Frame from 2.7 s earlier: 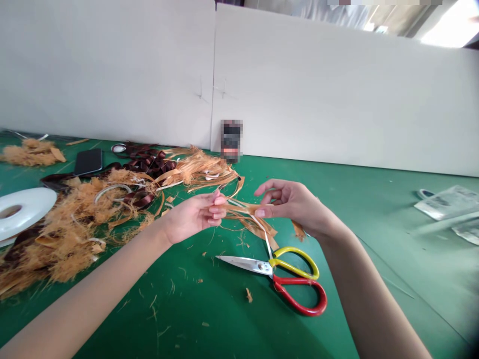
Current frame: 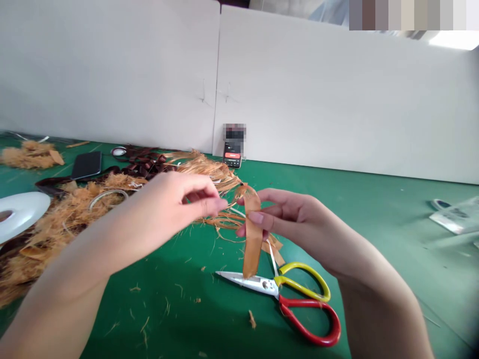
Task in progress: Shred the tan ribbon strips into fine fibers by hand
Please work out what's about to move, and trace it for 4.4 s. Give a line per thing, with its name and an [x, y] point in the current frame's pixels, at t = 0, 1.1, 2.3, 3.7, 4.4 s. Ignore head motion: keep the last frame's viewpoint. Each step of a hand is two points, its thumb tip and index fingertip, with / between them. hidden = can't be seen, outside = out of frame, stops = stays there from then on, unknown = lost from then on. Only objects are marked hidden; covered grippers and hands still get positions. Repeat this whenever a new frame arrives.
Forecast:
tan ribbon strip: [252, 227] [253, 237] [259, 241] [238, 224] [244, 222]
right hand: [247, 214]/[241, 215] [244, 216]/[240, 234] [247, 211]/[252, 238] [257, 197]/[266, 210] [243, 213]/[253, 235]

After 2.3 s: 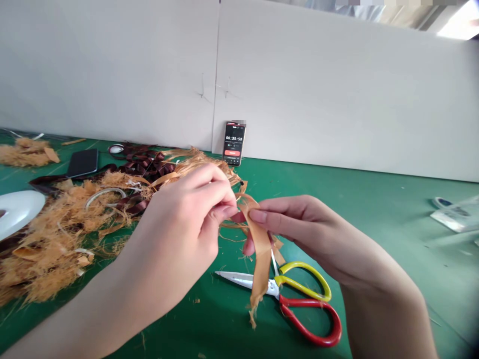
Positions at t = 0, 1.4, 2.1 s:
tan ribbon strip: [260, 245] [238, 226] [244, 223]
left hand: [222, 197]/[229, 217] [246, 209]/[247, 196] [251, 205]/[251, 206]
right hand: [248, 213]/[254, 242] [258, 197]/[267, 210] [243, 214]/[253, 237]

